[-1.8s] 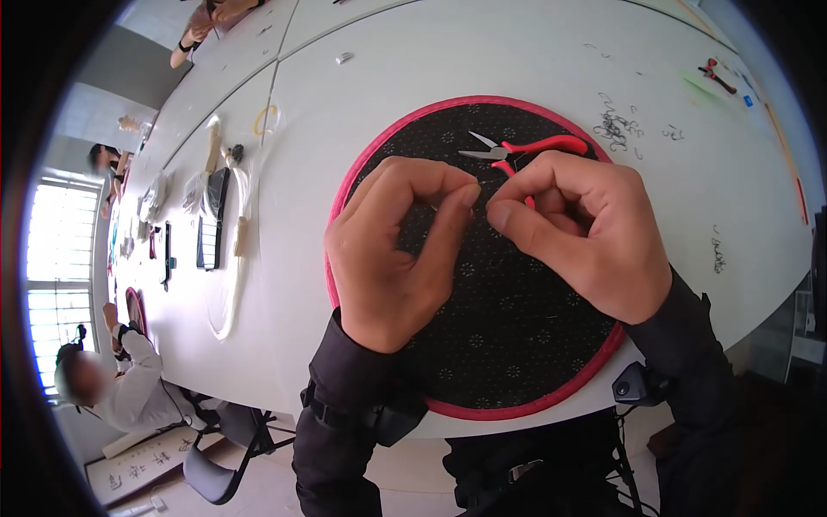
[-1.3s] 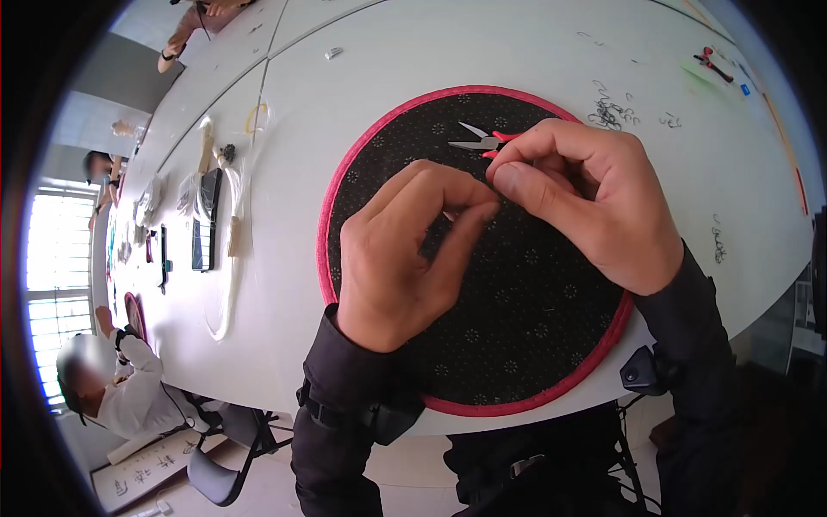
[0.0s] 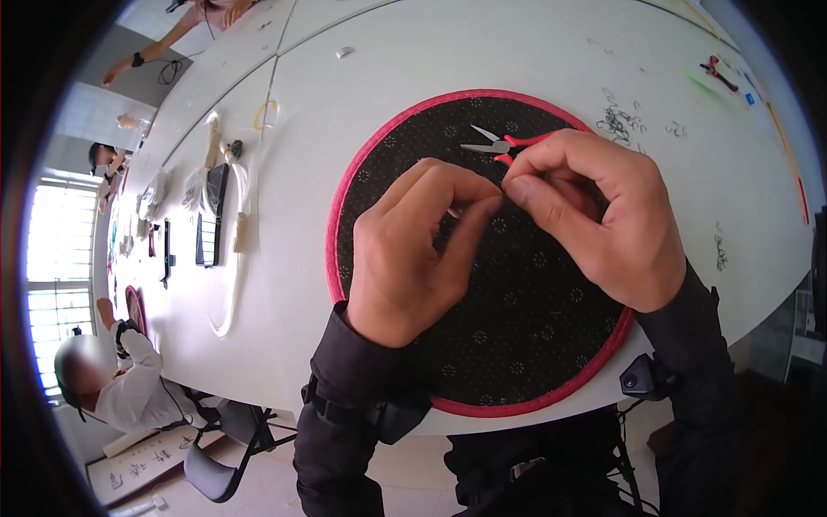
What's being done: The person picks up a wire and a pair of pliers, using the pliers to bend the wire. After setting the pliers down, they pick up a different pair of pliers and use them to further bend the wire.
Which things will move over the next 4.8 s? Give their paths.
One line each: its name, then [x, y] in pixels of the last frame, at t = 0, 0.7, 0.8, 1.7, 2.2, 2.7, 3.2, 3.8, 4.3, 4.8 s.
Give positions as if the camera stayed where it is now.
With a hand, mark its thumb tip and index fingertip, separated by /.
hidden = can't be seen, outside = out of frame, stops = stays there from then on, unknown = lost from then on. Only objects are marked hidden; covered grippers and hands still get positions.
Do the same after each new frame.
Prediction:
thin metal wire: hidden [496, 188] [493, 188] [503, 194] [511, 199] [519, 205] [495, 185] [498, 189] stops
left hand: [480, 205]/[479, 197] [479, 198]/[471, 191] [475, 195]/[468, 189] [489, 208]/[482, 202] [473, 198]/[472, 192] [496, 216]/[496, 210] [478, 196]/[471, 190] [491, 217]/[494, 214] [479, 206]/[475, 200] [480, 208]/[479, 200]
right hand: [522, 190]/[524, 188] [512, 208]/[513, 210] [511, 211]/[512, 212] [516, 197]/[516, 202] [521, 196]/[526, 191] [514, 180]/[511, 187] [508, 201]/[509, 209] [521, 187]/[526, 187] [515, 198]/[516, 203] [519, 197]/[520, 193]

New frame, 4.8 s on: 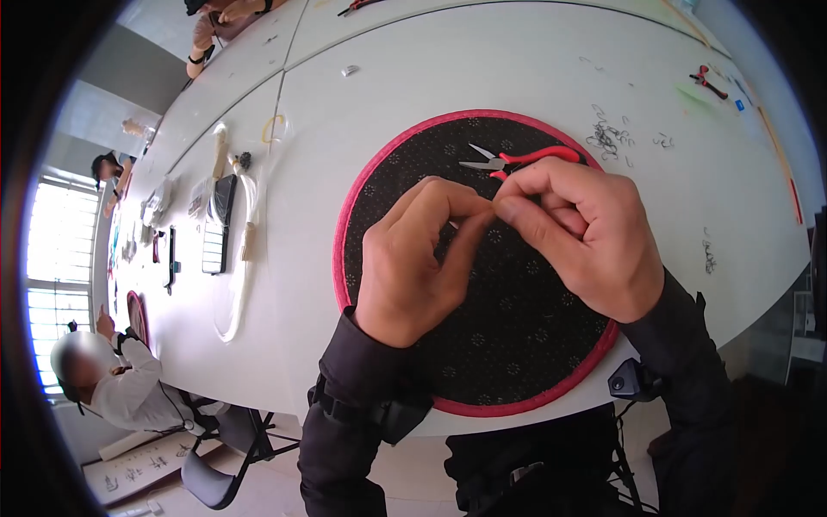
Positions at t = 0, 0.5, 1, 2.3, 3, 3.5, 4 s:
red-handled flat-nose pliers: [504, 164] [504, 164] [504, 164] [504, 164] [504, 164] [513, 172] [520, 140]
thin metal wire: [496, 206] [497, 208] [488, 201] [469, 209] [418, 170] [435, 179] [438, 177]
left hand: [477, 220]/[476, 212] [484, 223]/[477, 216] [469, 209]/[465, 201] [435, 183]/[437, 187] [384, 163]/[398, 183] [397, 164]/[412, 169] [399, 167]/[411, 174]
right hand: [511, 209]/[513, 205] [507, 206]/[505, 213] [505, 218]/[509, 211] [501, 231]/[503, 237] [546, 191]/[555, 144] [535, 200]/[542, 154] [530, 164]/[530, 136]

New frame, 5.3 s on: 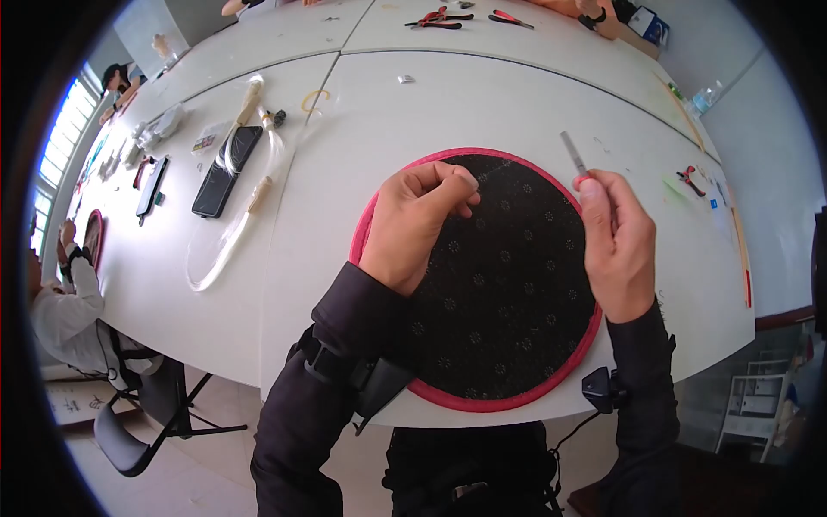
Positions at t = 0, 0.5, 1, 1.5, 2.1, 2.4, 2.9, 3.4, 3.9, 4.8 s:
red-handled flat-nose pliers: [583, 174] [668, 161] [646, 187] [542, 194] [549, 190] [554, 187] [544, 195] [545, 195] [542, 203] [533, 212]
thin metal wire: [492, 171] [491, 174] [486, 176] [516, 209] [520, 202] [524, 200] [524, 201] [530, 203] [532, 213] [496, 186]
left hand: [469, 179]/[473, 190] [467, 178]/[473, 191] [468, 177]/[470, 190] [508, 211]/[498, 209] [504, 195]/[507, 203] [507, 198]/[511, 204] [508, 200]/[520, 199] [517, 205]/[529, 204] [514, 210]/[520, 189] [484, 191]/[473, 192]
right hand: [588, 182]/[584, 185] [672, 171]/[654, 178] [648, 195]/[645, 197] [527, 207]/[523, 218] [537, 199]/[531, 219] [541, 197]/[534, 214] [530, 207]/[517, 214] [542, 200]/[515, 216] [549, 208]/[532, 227] [524, 219]/[534, 221]

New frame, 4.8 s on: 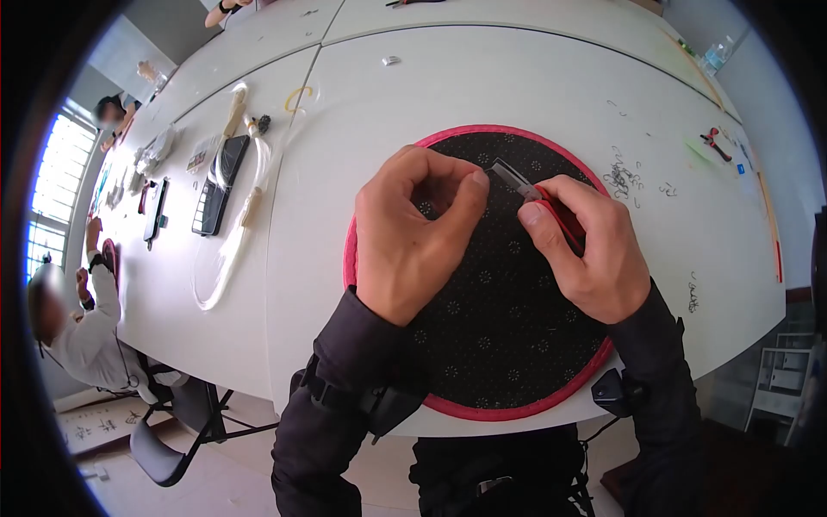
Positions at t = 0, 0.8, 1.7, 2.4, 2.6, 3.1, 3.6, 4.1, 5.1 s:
red-handled flat-nose pliers: [538, 198] [538, 204] [562, 178] [559, 189] [578, 194] [591, 205] [582, 218] [589, 198] [576, 210]
thin metal wire: [490, 172] [483, 174] [532, 205] [526, 215] [533, 214] [538, 218] [533, 222] stops
left hand: [475, 179]/[464, 181] [474, 181]/[467, 187] [517, 215]/[515, 213] [516, 219]/[513, 219] [525, 223]/[521, 217] [525, 229]/[520, 224] [521, 231]/[513, 226] [499, 225]/[512, 220] [523, 222]/[513, 225]
right hand: [527, 210]/[541, 209] [520, 221]/[542, 222] [546, 195]/[543, 214] [536, 211]/[539, 210] [548, 212]/[546, 209] [552, 218]/[549, 209] [547, 222]/[547, 213] [553, 216]/[549, 209] [545, 220]/[546, 217]

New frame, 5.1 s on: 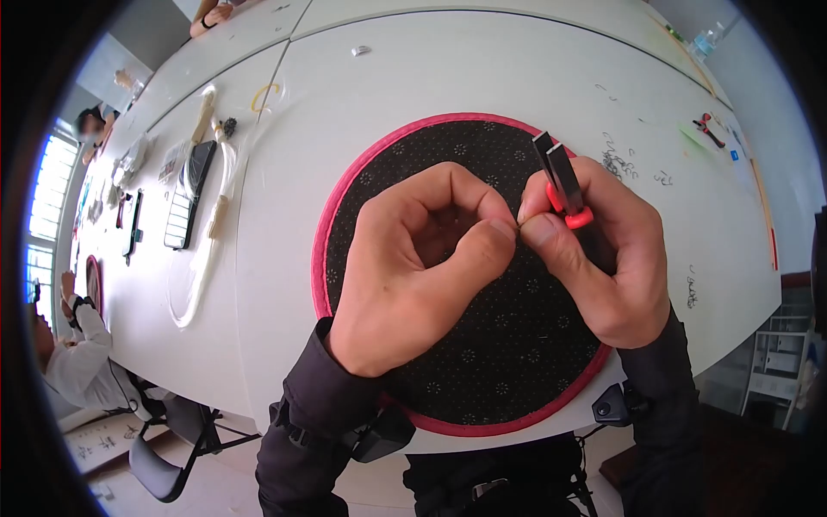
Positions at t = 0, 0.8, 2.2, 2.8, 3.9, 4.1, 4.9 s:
red-handled flat-nose pliers: [572, 209] [563, 192] [621, 132] [513, 210] [521, 215] [518, 215] [561, 182]
thin metal wire: [518, 230] [518, 216] hidden [493, 147] [505, 151] [499, 154] [527, 176]
left hand: [508, 226]/[497, 230] [506, 225]/[504, 218] [469, 196]/[462, 191] [452, 182]/[442, 184] [459, 177]/[464, 187] [457, 179]/[459, 193] [501, 213]/[507, 213]
right hand: [536, 223]/[537, 218] [535, 210]/[538, 215] [608, 139]/[594, 150] [505, 222]/[507, 246] [508, 228]/[514, 247] [505, 229]/[512, 245] [539, 198]/[533, 230]

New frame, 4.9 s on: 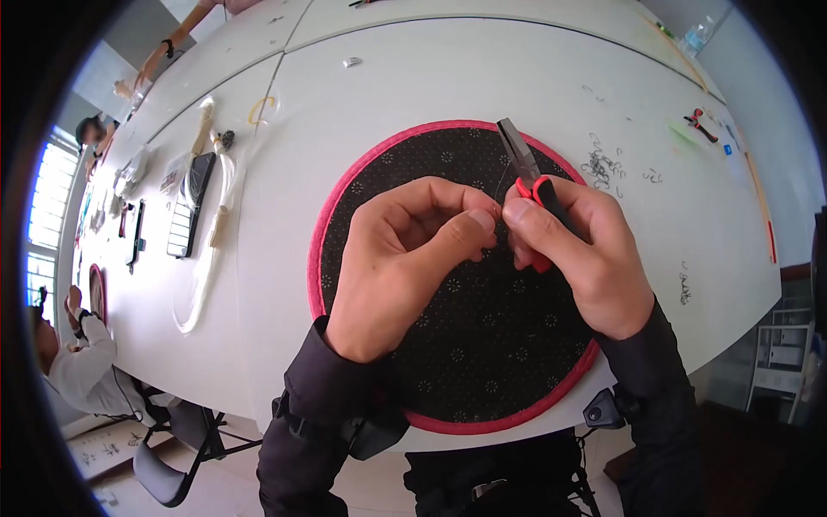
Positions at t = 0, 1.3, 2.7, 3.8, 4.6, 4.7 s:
red-handled flat-nose pliers: [534, 185] [543, 196] [548, 202] [553, 204] [572, 225] [571, 226]
thin metal wire: [501, 181] [503, 188] [505, 196] [506, 187] [517, 214] [516, 213]
left hand: [476, 217]/[484, 217] [493, 221]/[495, 216] [487, 223]/[495, 215] [487, 220]/[488, 209] [513, 235]/[505, 217] [513, 235]/[505, 217]
right hand: [512, 201]/[510, 232] [514, 212]/[514, 217] [516, 215]/[517, 226] [524, 214]/[526, 219] [534, 215]/[542, 204] [533, 216]/[540, 205]

